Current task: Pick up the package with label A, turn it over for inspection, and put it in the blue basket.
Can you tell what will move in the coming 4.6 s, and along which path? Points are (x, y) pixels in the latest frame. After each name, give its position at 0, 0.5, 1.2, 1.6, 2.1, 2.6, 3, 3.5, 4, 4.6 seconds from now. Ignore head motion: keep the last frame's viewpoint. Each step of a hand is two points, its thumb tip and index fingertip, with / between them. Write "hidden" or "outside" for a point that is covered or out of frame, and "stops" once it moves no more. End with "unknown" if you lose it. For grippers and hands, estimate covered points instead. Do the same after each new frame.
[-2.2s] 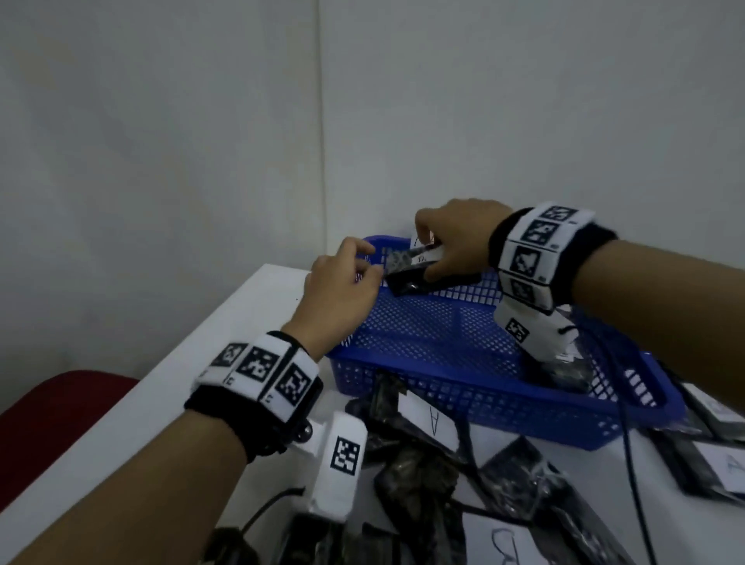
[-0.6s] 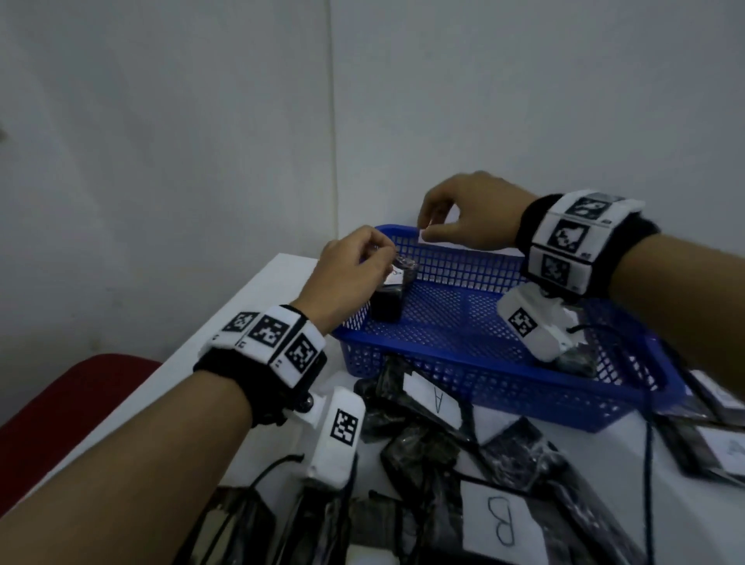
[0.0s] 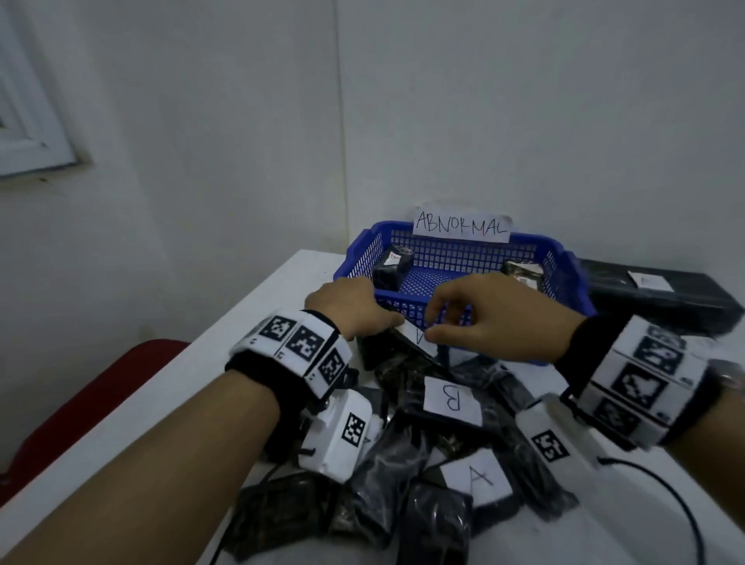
narrow dark wrapped package with blue A label: hidden hidden hidden (354, 337) (496, 237) (581, 232) (608, 227) (604, 222) (585, 231) (578, 235)
long dark package with oblong A label: hidden (361, 436) (379, 400) (362, 413) hidden hidden hidden hidden hidden hidden
left hand: (405, 313)/(369, 318) (383, 413)/(377, 394) (353, 343)/(368, 340) (363, 361)/(363, 335) (451, 262)/(470, 227) (556, 232)/(550, 225) (581, 227)/(547, 231) (564, 218)/(558, 217) (567, 247)/(568, 219) (550, 243)/(545, 226)
right hand: (419, 335)/(426, 326) (423, 415)/(417, 378) (432, 380)/(425, 361) (413, 390)/(404, 362) (553, 224)/(542, 228) (600, 234)/(610, 201) (613, 230)/(628, 208) (636, 218)/(642, 214) (630, 210)/(611, 210) (594, 249)/(609, 214)

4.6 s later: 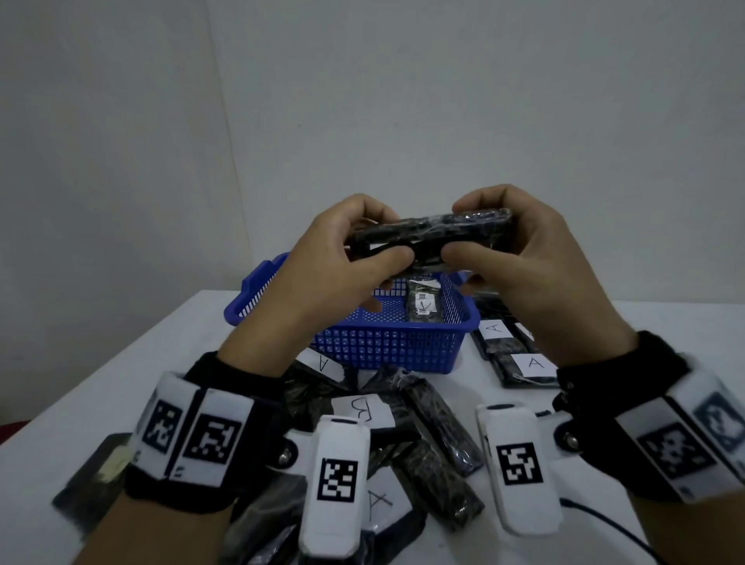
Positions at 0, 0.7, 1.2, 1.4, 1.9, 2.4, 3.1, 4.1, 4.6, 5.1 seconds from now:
narrow dark wrapped package with blue A label: (431, 237) (433, 242) (432, 261) (422, 249) (430, 257) (435, 259) (419, 231) (458, 238) (456, 219) (429, 230)
left hand: (409, 246)/(404, 231) (413, 237)/(410, 219) (420, 256)/(411, 236) (411, 240)/(402, 222) (413, 254)/(407, 246) (421, 259)/(414, 260) (386, 206)/(413, 223) (429, 270)/(429, 241) (426, 271)/(426, 217) (406, 212)/(421, 232)
right hand: (446, 248)/(452, 216) (448, 232)/(445, 228) (441, 251)/(439, 240) (436, 241)/(433, 227) (441, 248)/(445, 240) (451, 218)/(468, 207) (446, 241)/(483, 173) (445, 238)/(478, 180) (510, 186)/(418, 220) (420, 278)/(452, 181)

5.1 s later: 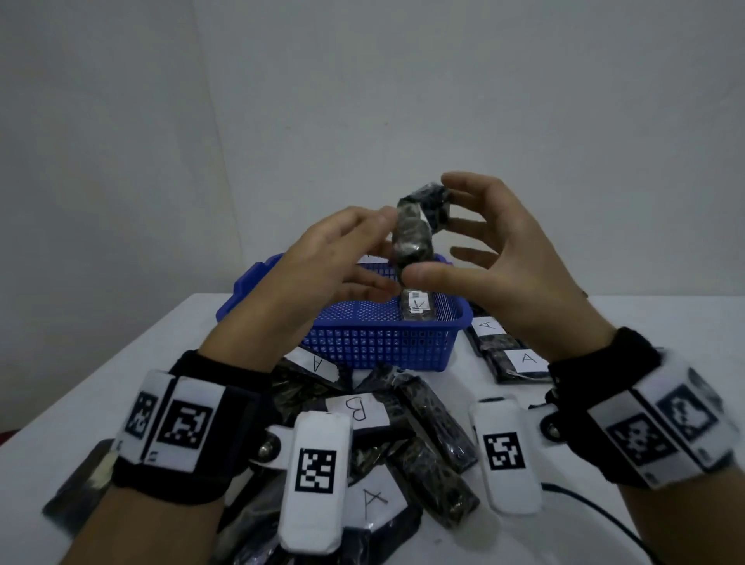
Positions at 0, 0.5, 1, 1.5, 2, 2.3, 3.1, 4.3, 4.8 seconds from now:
narrow dark wrapped package with blue A label: (418, 227) (439, 260) (429, 242) (436, 216) (366, 234) (332, 248) (313, 274) (316, 298) (316, 298)
left hand: (395, 210)/(411, 230) (422, 287)/(427, 246) (394, 266)/(416, 236) (405, 240)/(414, 199) (350, 233)/(348, 211) (318, 236)/(318, 233) (268, 277)/(284, 249) (273, 245)/(285, 250) (372, 353)/(370, 341)
right hand: (410, 276)/(440, 179) (429, 234)/(442, 217) (484, 171)/(434, 216) (464, 175)/(428, 213) (395, 270)/(410, 193) (338, 309)/(332, 250) (326, 277)/(324, 272) (323, 250)/(320, 242) (402, 390)/(395, 362)

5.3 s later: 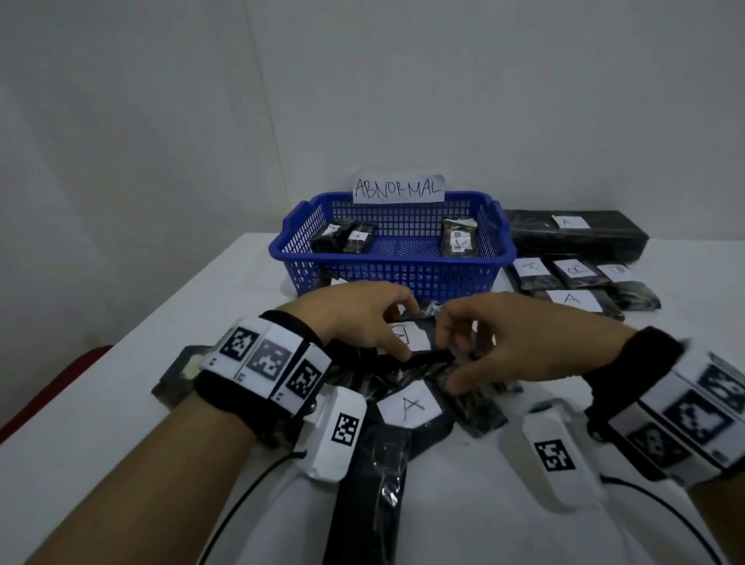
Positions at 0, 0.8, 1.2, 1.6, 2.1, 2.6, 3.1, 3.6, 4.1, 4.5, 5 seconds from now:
wide black wrapped package with A label: (412, 411) (424, 394) (449, 278) (474, 149) (482, 155) (487, 151) (470, 170) (466, 168) (471, 169) (470, 179) (466, 161)
left hand: (413, 354)/(420, 311) (403, 349)/(404, 332) (435, 270)/(422, 268) (450, 165)/(452, 141) (466, 150)/(467, 143) (461, 141)/(471, 129) (465, 175)/(454, 143) (437, 164)/(435, 149) (443, 171)/(449, 146) (455, 168)/(451, 137) (448, 152)/(445, 137)
right hand: (440, 389)/(438, 350) (419, 424)/(389, 379) (442, 308)/(444, 261) (481, 155)/(478, 134) (481, 148)/(483, 140) (512, 120)/(492, 126) (485, 171)/(497, 160) (473, 171)/(476, 136) (472, 167)/(469, 154) (489, 173)/(477, 162) (481, 167)/(481, 133)

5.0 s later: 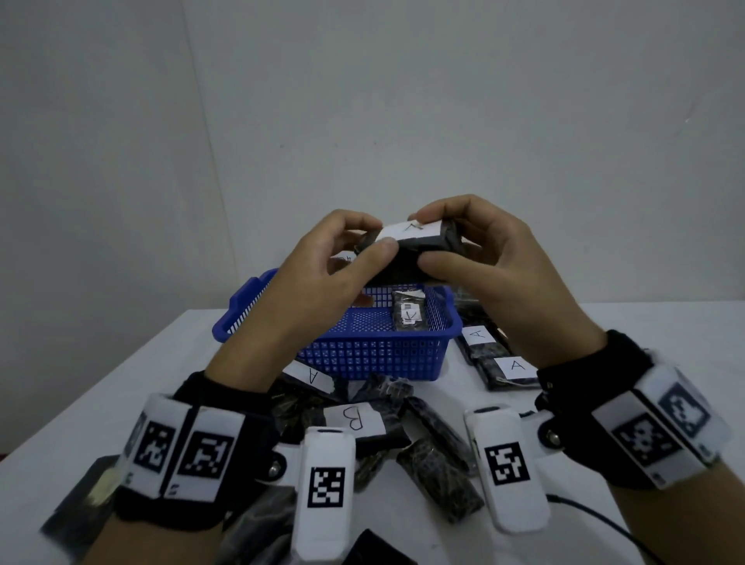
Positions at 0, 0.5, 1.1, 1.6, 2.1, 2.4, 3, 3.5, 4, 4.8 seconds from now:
wide black wrapped package with A label: (407, 248) (416, 260) (424, 253) (426, 250) (432, 249) (418, 250) (410, 254) (417, 254) (406, 240) (403, 254)
left hand: (391, 241)/(388, 227) (408, 263)/(396, 231) (387, 243)/(395, 218) (426, 288)/(420, 210) (407, 257)/(411, 226) (399, 266)/(400, 230) (412, 284)/(401, 222) (413, 283)/(411, 217) (385, 245)/(393, 230) (399, 286)/(396, 244)
right hand: (422, 254)/(418, 225) (420, 257)/(423, 227) (413, 270)/(423, 212) (429, 235)/(413, 211) (429, 279)/(428, 195) (410, 251)/(418, 208) (409, 243)/(410, 231) (430, 247)/(411, 235) (399, 279)/(420, 196) (412, 243)/(397, 247)

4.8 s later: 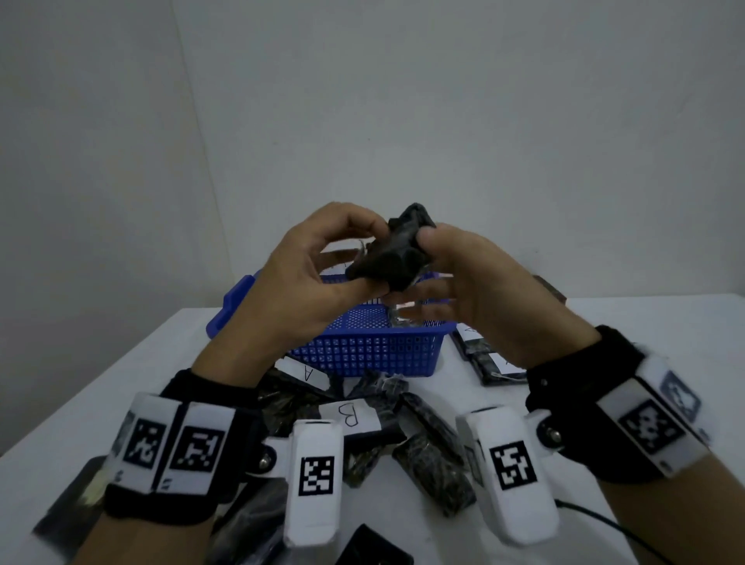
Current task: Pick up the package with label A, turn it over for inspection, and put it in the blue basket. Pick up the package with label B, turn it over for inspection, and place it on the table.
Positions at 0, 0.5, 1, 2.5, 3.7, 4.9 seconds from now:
wide black wrapped package with A label: (396, 249) (399, 226) (394, 236) (331, 265) (343, 304) (325, 305)
black wrapped package with B label: (349, 418) (349, 418) (349, 418) (349, 418) (349, 418) (352, 396)
left hand: (392, 282)/(389, 240) (377, 245)/(376, 227) (365, 253)/(374, 235) (274, 270)/(280, 278) (287, 292)/(288, 301) (321, 316)/(317, 329)
right hand: (405, 238)/(391, 243) (419, 247)/(393, 221) (395, 264)/(401, 219) (316, 264)/(320, 235) (344, 299)/(340, 291) (363, 427)/(346, 373)

